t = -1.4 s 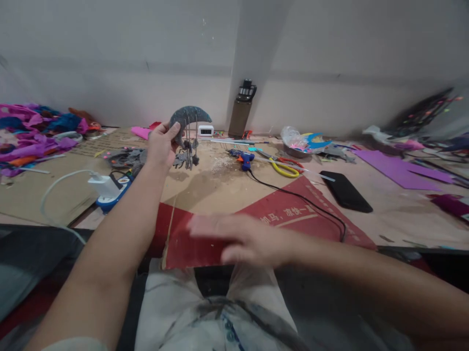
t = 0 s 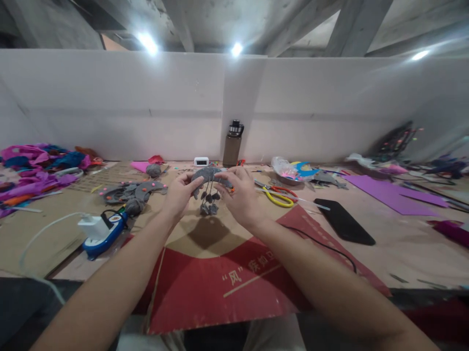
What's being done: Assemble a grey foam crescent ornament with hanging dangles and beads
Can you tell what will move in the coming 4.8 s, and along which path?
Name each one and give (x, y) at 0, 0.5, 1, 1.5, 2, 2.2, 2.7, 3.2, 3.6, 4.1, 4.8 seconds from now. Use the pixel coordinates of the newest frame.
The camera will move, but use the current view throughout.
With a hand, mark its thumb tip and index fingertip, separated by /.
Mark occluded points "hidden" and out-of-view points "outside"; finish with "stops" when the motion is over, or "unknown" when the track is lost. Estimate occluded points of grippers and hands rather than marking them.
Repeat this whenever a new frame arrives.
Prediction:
grey foam crescent ornament with dangles: (208, 173) (208, 177) (207, 174) (207, 173) (208, 178) (208, 181) (209, 183) (205, 178) (208, 182) (201, 172) (198, 170)
left hand: (206, 178)/(202, 178) (209, 183)/(207, 182) (204, 179)/(202, 179) (199, 173)/(197, 174) (208, 179)/(206, 180) (209, 182)/(208, 182) (213, 186)/(211, 185) (207, 179)/(205, 179) (210, 184)/(209, 183) (195, 171)/(192, 169) (191, 169)/(188, 168)
right hand: (217, 183)/(216, 177) (211, 182)/(211, 184) (217, 178)/(216, 182) (181, 265)/(167, 261) (218, 178)/(215, 177) (218, 179)/(216, 179) (223, 176)/(222, 178) (215, 181)/(215, 181) (218, 179)/(218, 179) (265, 169)/(262, 174) (283, 198)/(284, 197)

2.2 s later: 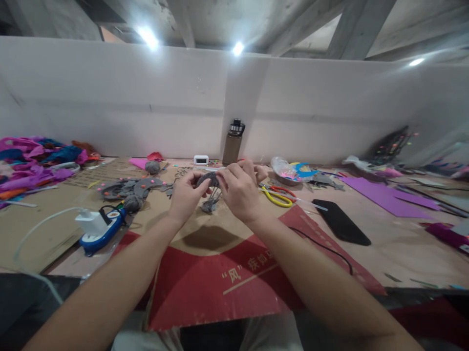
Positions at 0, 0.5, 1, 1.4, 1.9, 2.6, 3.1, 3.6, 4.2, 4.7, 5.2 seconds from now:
grey foam crescent ornament with dangles: (209, 178) (210, 180) (207, 175) (209, 179) (203, 169) (199, 167) (199, 168) (199, 168) (200, 173) (204, 179) (206, 181)
scissors with yellow and red handles: (274, 194) (274, 194) (274, 194) (274, 194) (274, 194) (274, 193) (287, 191) (312, 194) (236, 187) (237, 191) (238, 191)
left hand: (211, 179)/(209, 179) (214, 183)/(212, 182) (208, 176)/(206, 176) (212, 182)/(210, 181) (197, 168)/(193, 166) (192, 165)/(189, 165) (192, 165)/(190, 165) (193, 165)/(189, 165) (193, 168)/(188, 165) (198, 172)/(195, 165) (200, 174)/(197, 167)
right hand: (220, 176)/(217, 177) (224, 174)/(223, 176) (217, 179)/(217, 179) (219, 176)/(219, 177) (265, 168)/(263, 173) (282, 197)/(283, 196) (295, 198)/(289, 190) (314, 194)/(308, 184) (239, 188)/(232, 175) (238, 191)/(234, 181) (239, 191)/(237, 181)

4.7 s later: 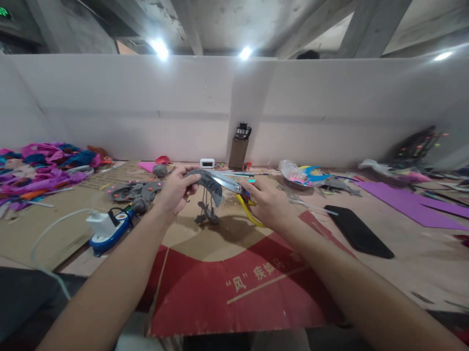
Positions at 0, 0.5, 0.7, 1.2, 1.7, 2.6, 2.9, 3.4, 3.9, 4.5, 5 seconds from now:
left hand: (203, 175)/(200, 168) (205, 178)/(203, 171) (205, 178)/(203, 170) (205, 178)/(204, 170) (204, 179)/(203, 169) (206, 179)/(204, 169) (205, 179)/(204, 170) (206, 178)/(204, 169) (207, 180)/(202, 177) stops

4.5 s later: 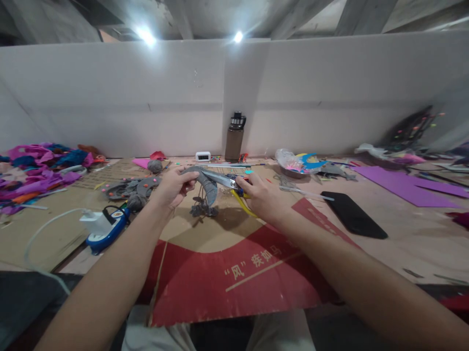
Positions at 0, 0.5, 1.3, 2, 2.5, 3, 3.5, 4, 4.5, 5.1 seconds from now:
grey foam crescent ornament with dangles: (207, 182) (208, 180) (211, 185) (208, 184) (208, 184) (205, 175) (209, 175) (208, 182) (207, 169) (214, 159)
scissors with yellow and red handles: (237, 188) (239, 188) (238, 188) (236, 190) (237, 192) (241, 188) (247, 181) (229, 190) (221, 182) (214, 182)
left hand: (201, 174)/(195, 173) (201, 173)/(197, 172) (205, 176)/(199, 177) (199, 173)/(194, 174) (200, 173)/(195, 175) (192, 168)/(190, 169) (202, 179)/(198, 173) (205, 185)/(200, 182) (204, 171)/(194, 165) (209, 171)/(209, 171)
right hand: (239, 191)/(237, 181) (243, 190)/(238, 181) (242, 190)/(237, 182) (241, 193)/(236, 186) (241, 194)/(236, 186) (245, 191)/(237, 181) (235, 188)/(234, 179) (222, 194)/(218, 186) (220, 188)/(212, 176) (215, 189)/(210, 174)

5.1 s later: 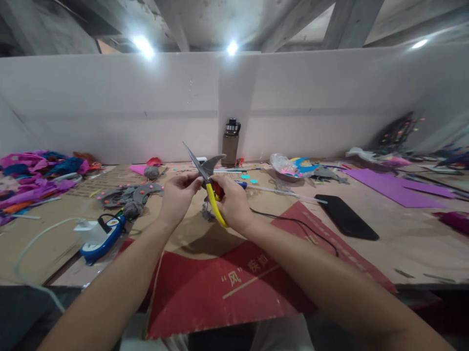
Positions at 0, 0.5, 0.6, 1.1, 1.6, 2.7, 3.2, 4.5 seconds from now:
grey foam crescent ornament with dangles: (210, 166) (190, 182) (189, 184) (189, 185) (182, 172) (152, 152) stops
scissors with yellow and red handles: (210, 188) (218, 190) (220, 190) (221, 192) (232, 185) (263, 278) (236, 255) (214, 250)
left hand: (205, 178)/(205, 178) (189, 168)/(189, 167) (189, 169)/(189, 167) (189, 169)/(189, 169) (179, 164)/(178, 164) (145, 149)/(147, 147) stops
right hand: (211, 195)/(206, 180) (226, 195)/(215, 179) (226, 192)/(218, 181) (225, 190)/(219, 180) (234, 189)/(225, 177) (266, 262)/(246, 253) (243, 256)/(227, 244) (220, 249)/(210, 240)

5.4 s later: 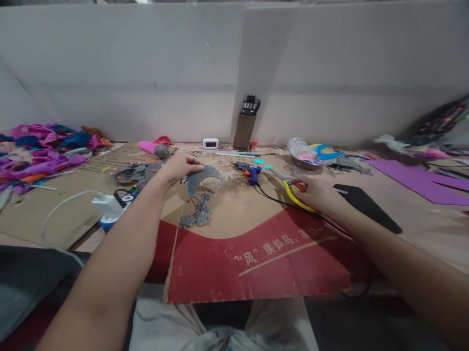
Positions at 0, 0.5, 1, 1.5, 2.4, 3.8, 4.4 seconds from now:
grey foam crescent ornament with dangles: (202, 174) (205, 176) (204, 181) (206, 184) stops
scissors with yellow and red handles: (292, 186) (298, 189) (297, 192) (295, 191) (300, 199) stops
left hand: (205, 169)/(204, 168) (211, 168)/(210, 170) (209, 173)/(209, 173) (209, 172)/(210, 173) (205, 184)/(205, 180) stops
right hand: (293, 190)/(291, 184) (298, 193)/(294, 185) (298, 196)/(291, 188) (290, 189)/(286, 188) (211, 215)/(205, 213) (227, 213)/(207, 212) (218, 222)/(201, 218)

